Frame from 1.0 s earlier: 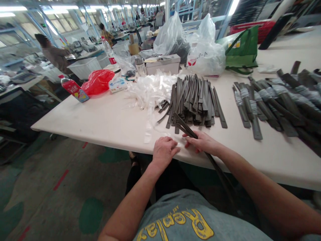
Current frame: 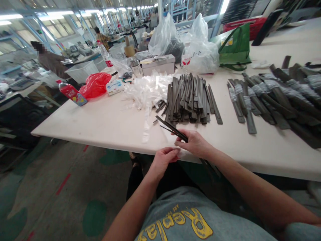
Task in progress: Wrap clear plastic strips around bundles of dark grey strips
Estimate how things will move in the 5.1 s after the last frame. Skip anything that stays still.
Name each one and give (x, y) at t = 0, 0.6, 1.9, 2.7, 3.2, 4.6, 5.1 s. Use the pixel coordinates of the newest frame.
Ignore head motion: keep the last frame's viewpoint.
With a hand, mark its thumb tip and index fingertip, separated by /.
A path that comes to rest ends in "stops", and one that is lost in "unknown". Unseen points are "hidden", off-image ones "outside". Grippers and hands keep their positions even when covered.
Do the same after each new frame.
bunch of dark grey strips: (193, 147) (216, 167) (204, 164) (200, 161) (207, 168) (193, 163) (191, 165)
dark grey strip: hidden (199, 161) (195, 158) (189, 153) (192, 153) (177, 151) (175, 152)
clear plastic sleeve: (173, 143) (165, 134) (164, 137) (171, 137) (181, 135) (181, 155) (182, 159)
left hand: (179, 150)/(180, 151) (174, 139)/(171, 142) (179, 141)/(178, 144) (188, 154)/(188, 156) (195, 161)/(193, 162) (178, 149)/(180, 148) (181, 152)/(182, 150)
right hand: (177, 142)/(173, 135) (201, 164)/(199, 163) (196, 162)/(196, 163) (189, 158)/(189, 161) (199, 170)/(197, 175) (185, 163)/(183, 168) (186, 166)/(184, 172)

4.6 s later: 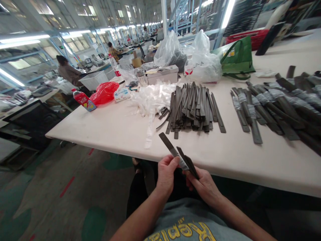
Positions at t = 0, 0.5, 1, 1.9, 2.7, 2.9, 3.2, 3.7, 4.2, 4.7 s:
bunch of dark grey strips: (194, 171) (192, 173) outside (186, 160) (188, 153) (195, 152) (201, 169) (196, 172) (202, 178) (197, 174)
dark grey strip: (178, 158) (176, 159) outside (258, 124) stops
dark grey strip: hidden hidden hidden hidden hidden hidden (189, 159) (187, 166) (183, 164) (169, 142)
clear plastic sleeve: (182, 163) (182, 167) (203, 149) (249, 111) (249, 111) (249, 111) (249, 111) (249, 111) hidden hidden
clear plastic sleeve: (149, 138) (149, 138) (149, 138) (159, 148) (172, 153) (164, 149) (158, 142) (163, 145) (162, 145) (167, 151)
left hand: (178, 156)/(180, 155) (181, 159)/(182, 158) (156, 148)/(157, 146) (165, 157)/(167, 156) (180, 159)/(181, 161) (175, 153)/(175, 157) (168, 147)/(169, 150) (174, 151)/(174, 153) (169, 147)/(169, 148) (175, 146)/(176, 148)
right hand: (185, 171)/(183, 176) (186, 174)/(184, 180) outside/(312, 105) (168, 150)/(170, 157) (175, 147)/(177, 151) (182, 145)/(181, 151) (194, 167)/(191, 177) (190, 173)/(189, 183) (191, 173)/(188, 181) unknown

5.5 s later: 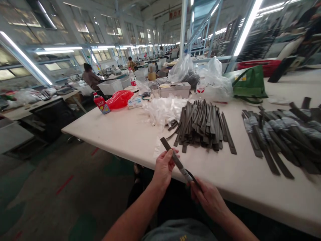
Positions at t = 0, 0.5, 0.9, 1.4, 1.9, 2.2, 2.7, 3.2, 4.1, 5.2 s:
bunch of dark grey strips: (198, 185) (233, 166) (209, 167) (184, 167) (187, 162) (194, 161) (190, 180) (183, 178) (181, 175) (290, 143)
dark grey strip: (183, 171) (219, 156) (243, 155) (280, 152) (280, 152) (280, 152) (280, 152) (280, 152) (280, 152) hidden
clear plastic sleeve: (185, 173) (217, 151) (240, 149) (278, 147) (278, 147) (278, 147) (278, 147) (278, 147) (278, 147) hidden
clear plastic sleeve: (157, 147) (157, 147) (156, 143) (163, 155) (174, 162) (176, 154) (176, 151) (167, 146) (184, 174) (289, 127)
left hand: (172, 150)/(174, 150) (170, 156)/(171, 153) (157, 157)/(157, 154) (164, 165)/(167, 165) (174, 165)/(176, 167) (177, 159)/(177, 164) (173, 153)/(173, 156) (168, 152)/(167, 153) (170, 154)/(172, 154) (169, 155)/(168, 152)
right hand: (190, 182)/(189, 188) (222, 160)/(220, 167) unknown

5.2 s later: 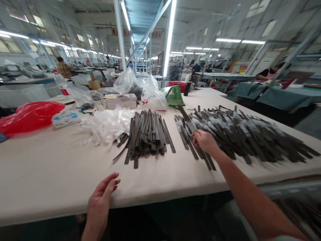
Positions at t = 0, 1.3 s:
small bunch of dark grey strips: (168, 135) (168, 128)
right hand: (194, 133)/(192, 138) (162, 123)/(162, 125)

